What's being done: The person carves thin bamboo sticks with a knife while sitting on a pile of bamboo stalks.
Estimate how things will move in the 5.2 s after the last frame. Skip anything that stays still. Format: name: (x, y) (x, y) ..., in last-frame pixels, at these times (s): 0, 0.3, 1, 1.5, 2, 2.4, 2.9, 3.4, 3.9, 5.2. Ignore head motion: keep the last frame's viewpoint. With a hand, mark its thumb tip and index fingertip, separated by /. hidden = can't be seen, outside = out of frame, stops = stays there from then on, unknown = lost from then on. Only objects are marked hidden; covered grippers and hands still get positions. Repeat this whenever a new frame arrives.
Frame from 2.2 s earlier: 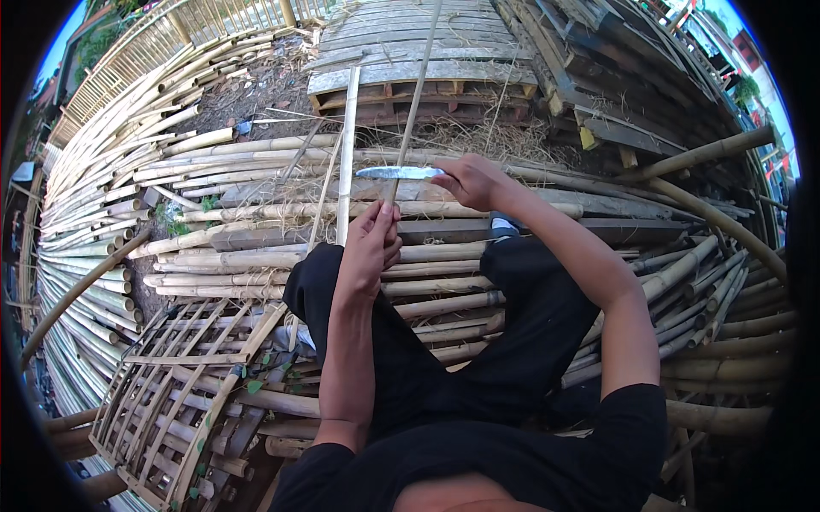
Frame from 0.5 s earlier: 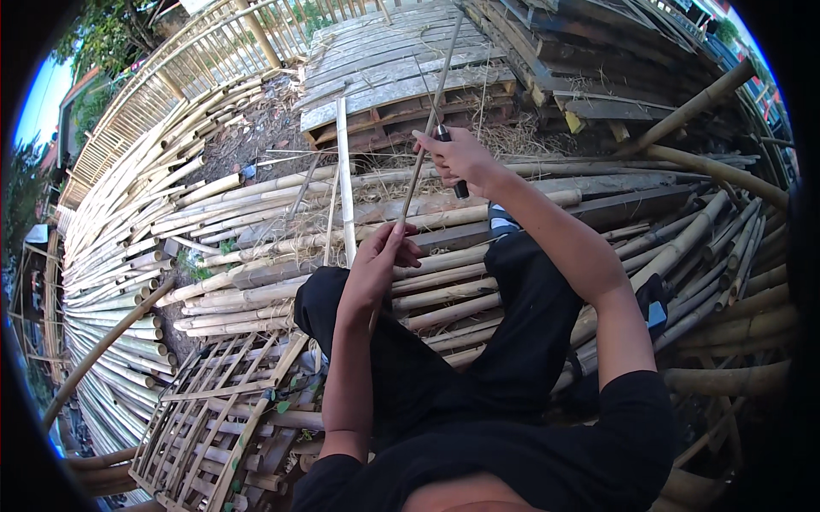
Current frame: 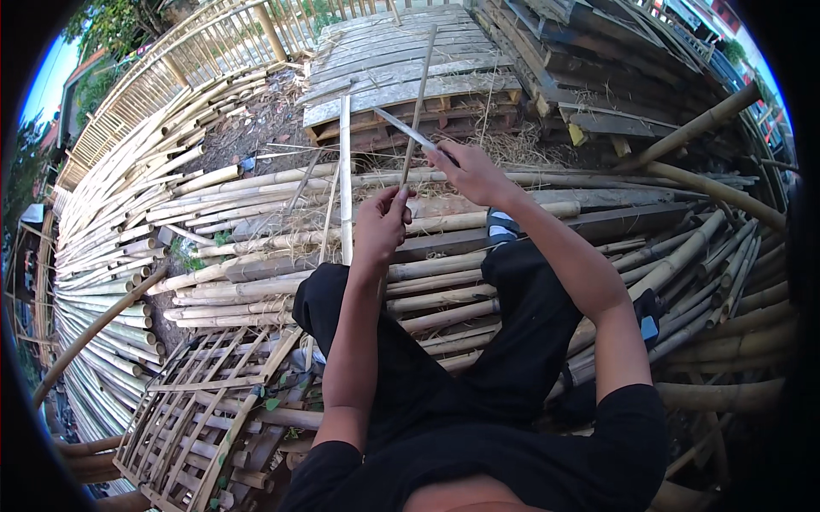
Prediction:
knife with black handle: (424, 141) (416, 163) (423, 123) (430, 119) (436, 114) (426, 124) (416, 145) (405, 166) (413, 150) (421, 144)
left hand: (405, 190)/(417, 196) (412, 191)/(421, 193) (404, 199)/(411, 216) (412, 204)/(414, 218) (411, 207)/(413, 221) (409, 209)/(410, 222) (408, 207)/(408, 220) (406, 209)/(407, 218) (403, 208)/(406, 218) (406, 212)/(415, 224)
right hand: (428, 158)/(438, 165) (435, 174)/(439, 174) (434, 124)/(456, 141) (439, 124)/(461, 140) (438, 128)/(462, 145) (436, 127)/(458, 146) (430, 133)/(455, 149) (420, 150)/(443, 165) (424, 150)/(447, 165) (435, 143)/(459, 155)

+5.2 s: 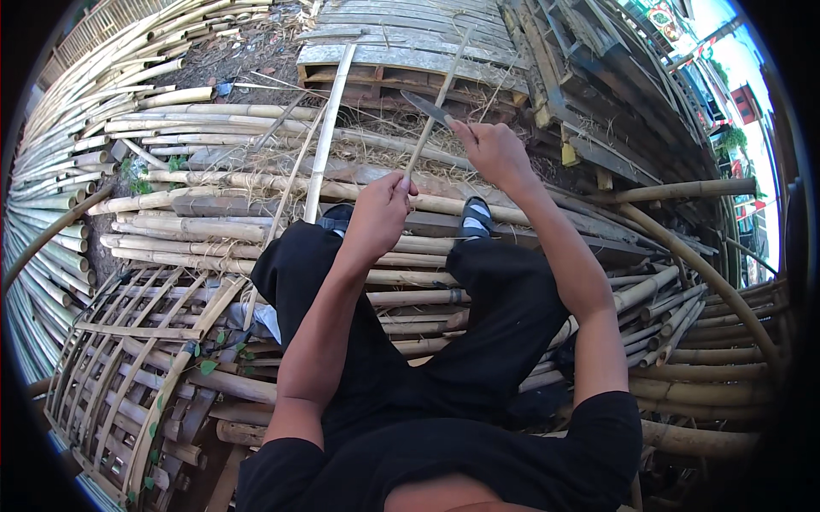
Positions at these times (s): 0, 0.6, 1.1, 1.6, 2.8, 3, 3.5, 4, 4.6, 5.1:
thin bamboo stick: (425, 132) (442, 134) (446, 133) (433, 133) (434, 132) (420, 135) (414, 133) (422, 134) (446, 142) (443, 145)
knife with black handle: (441, 116) (461, 107) (461, 99) (443, 106) (463, 91) (437, 124) (432, 123) (433, 129) (456, 125) (452, 128)
left hand: (407, 182)/(412, 197) (415, 190)/(415, 203) (417, 188)/(416, 199) (410, 184)/(410, 197) (413, 180)/(419, 196) (406, 179)/(413, 195) (404, 177)/(411, 192) (404, 182)/(405, 193) (413, 198)/(410, 207) (409, 200)/(407, 210)
right hand: (458, 120)/(474, 140) (468, 114)/(486, 134) (464, 107)/(480, 129) (449, 121)/(469, 143) (463, 111)/(465, 130) (450, 127)/(452, 142) (446, 125)/(449, 138) (453, 123)/(470, 148) (452, 141)/(469, 157) (451, 137)/(472, 154)

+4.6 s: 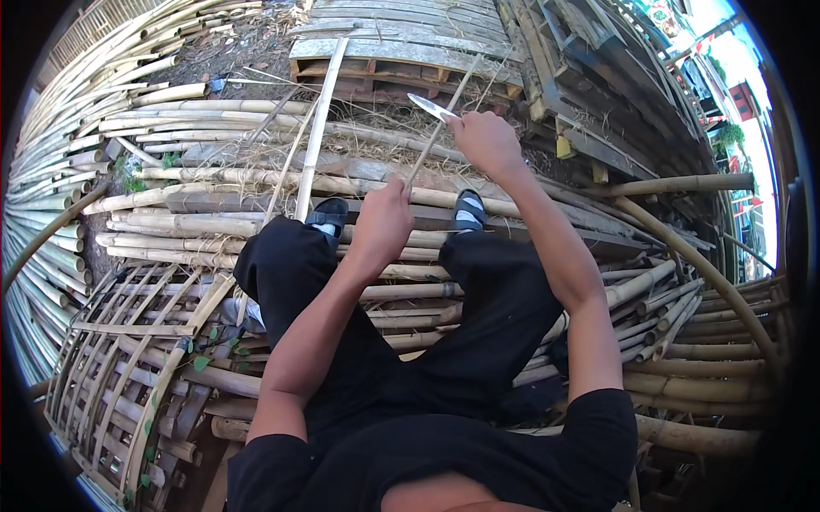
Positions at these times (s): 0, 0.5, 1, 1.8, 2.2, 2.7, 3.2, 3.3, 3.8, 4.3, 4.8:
thin bamboo stick: (436, 133) (432, 136) (422, 138) (409, 135) (393, 130) (388, 142) (361, 214) (362, 214) (403, 179) (408, 140) (422, 121)
knife with black handle: (446, 116) (442, 120) (431, 127) (408, 140) (444, 89) (464, 104) (419, 117) (420, 116) (464, 98) (416, 111) (443, 87)
left hand: (402, 191)/(399, 199) (398, 193)/(396, 203) (391, 189)/(389, 199) (384, 184)/(388, 196) (371, 178)/(378, 189) (368, 177)/(375, 187) (388, 160)/(399, 165) (387, 166)/(398, 166) (375, 239)/(384, 256) (371, 217)/(380, 224) (373, 212)/(383, 224)
right hand: (442, 133)/(460, 149) (441, 129)/(463, 146) (432, 135)/(453, 154) (420, 140)/(434, 158) (449, 110)/(453, 132) (442, 105)/(453, 114) (393, 125)/(399, 137) (393, 126)/(399, 135) (441, 97)/(443, 106) (429, 123)/(432, 133) (451, 101)/(455, 118)

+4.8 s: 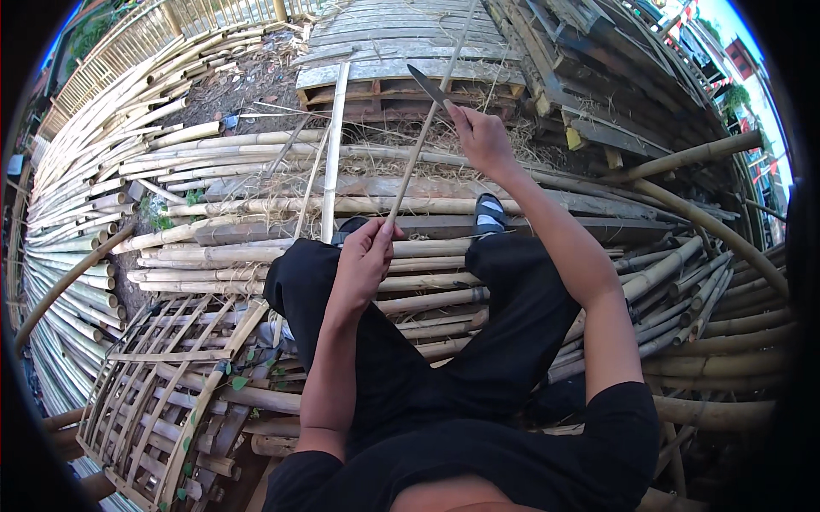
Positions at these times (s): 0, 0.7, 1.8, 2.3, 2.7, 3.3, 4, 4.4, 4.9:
thin bamboo stick: (423, 133) (405, 143) (399, 156) (399, 157) (397, 158) (395, 159) (405, 156) (420, 150) (420, 149)
knife with black handle: (439, 97) (416, 134) (412, 127) (410, 129) (409, 129) (395, 160) (413, 126) (430, 123) (429, 123)
left hand: (389, 224)/(399, 235) (383, 223)/(392, 237) (412, 244)/(389, 239) (412, 248)/(388, 242) (413, 248)/(390, 241) (410, 247)/(388, 242) (400, 231)/(395, 237) (395, 231)/(396, 244) (392, 235)/(391, 245)
right hand: (449, 110)/(456, 125) (434, 136)/(440, 148) (415, 156)/(431, 165) (416, 147)/(431, 154) (418, 143)/(435, 155) (412, 160)/(428, 169) (424, 136)/(438, 149) (439, 129)/(455, 142) (433, 134)/(450, 145)

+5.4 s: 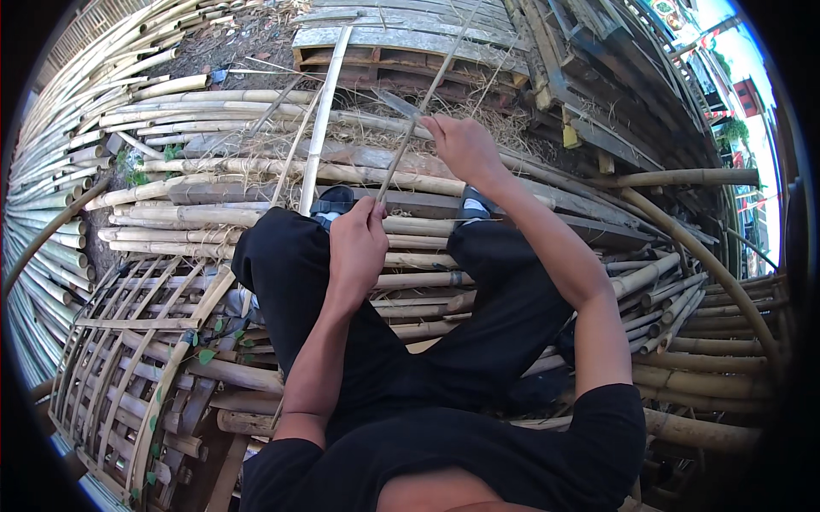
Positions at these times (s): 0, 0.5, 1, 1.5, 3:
thin bamboo stick: (414, 125) (408, 125) (404, 129) (399, 131) (391, 121)
knife with black handle: (414, 114) (410, 116) (404, 116) (399, 120) (365, 153)
right hand: (420, 131)/(433, 144) (415, 135)/(426, 143) (409, 137)/(423, 148) (403, 139)/(417, 147) (383, 156)/(395, 162)

